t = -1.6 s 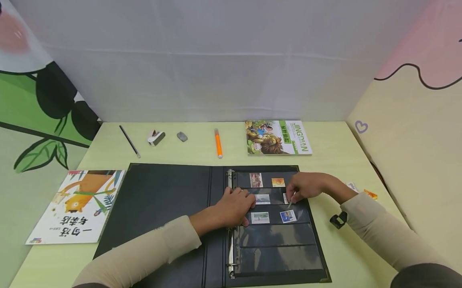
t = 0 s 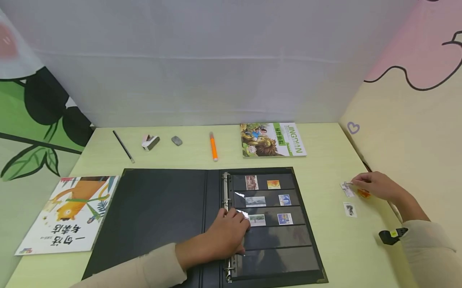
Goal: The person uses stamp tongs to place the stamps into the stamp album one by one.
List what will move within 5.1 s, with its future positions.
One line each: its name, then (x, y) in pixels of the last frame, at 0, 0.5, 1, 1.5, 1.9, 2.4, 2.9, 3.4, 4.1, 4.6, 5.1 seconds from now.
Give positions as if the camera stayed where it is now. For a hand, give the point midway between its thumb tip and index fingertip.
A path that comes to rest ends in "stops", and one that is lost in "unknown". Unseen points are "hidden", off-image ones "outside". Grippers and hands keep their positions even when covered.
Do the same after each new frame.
metal stamp tongs: (352, 182) (358, 193) (347, 185) (341, 181) (339, 178) (330, 177) (302, 180) (273, 199) (257, 221) (257, 228) (256, 226)
pale pinkish-white stamp: (347, 190) (346, 189) (336, 182) (330, 181) (328, 181) (322, 179) (293, 187) (264, 213) (255, 240) stops
right hand: (344, 183) (354, 193) (342, 185) (335, 181) (333, 179) (324, 176) (295, 181) (263, 203) (251, 225) stops

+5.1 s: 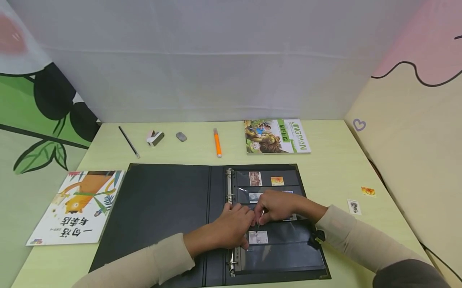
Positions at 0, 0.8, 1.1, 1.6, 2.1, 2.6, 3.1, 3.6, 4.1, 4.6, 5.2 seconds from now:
metal stamp tongs: (259, 222) (276, 203) (313, 189) (361, 200) (358, 202) (332, 188) (291, 202) (291, 216) (286, 221) (291, 207) (349, 185)
white stamp with gray picture: (354, 207) (354, 207) (354, 207) (354, 207) (350, 205) (323, 192) (281, 213) (288, 232) (286, 235) stops
left hand: (243, 237) (245, 235) (245, 235) (244, 235) (245, 235) (244, 235) (244, 236) (244, 236) (245, 235) (245, 234) (248, 251)
right hand: (252, 223) (267, 205) (306, 190) (358, 200) (354, 203) (326, 188) (282, 203) (283, 218) (279, 222) (282, 208) (344, 186)

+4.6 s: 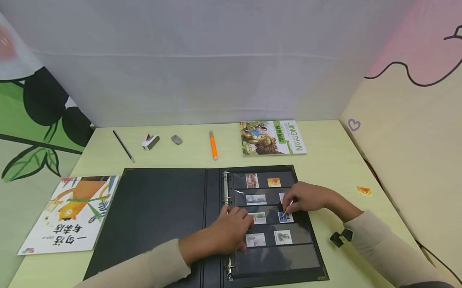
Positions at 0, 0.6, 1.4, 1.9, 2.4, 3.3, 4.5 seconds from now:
metal stamp tongs: (288, 208) (345, 185) (375, 191) (363, 187) (330, 183) (272, 219) (272, 229)
orange and yellow stamp: (364, 190) (364, 190) (364, 191) (351, 188) (319, 187) (266, 237) (270, 261)
left hand: (243, 237) (246, 254) (242, 261) (244, 262) stops
right hand: (279, 210) (340, 186) (371, 192) (356, 187) (324, 182) (264, 221) (264, 231)

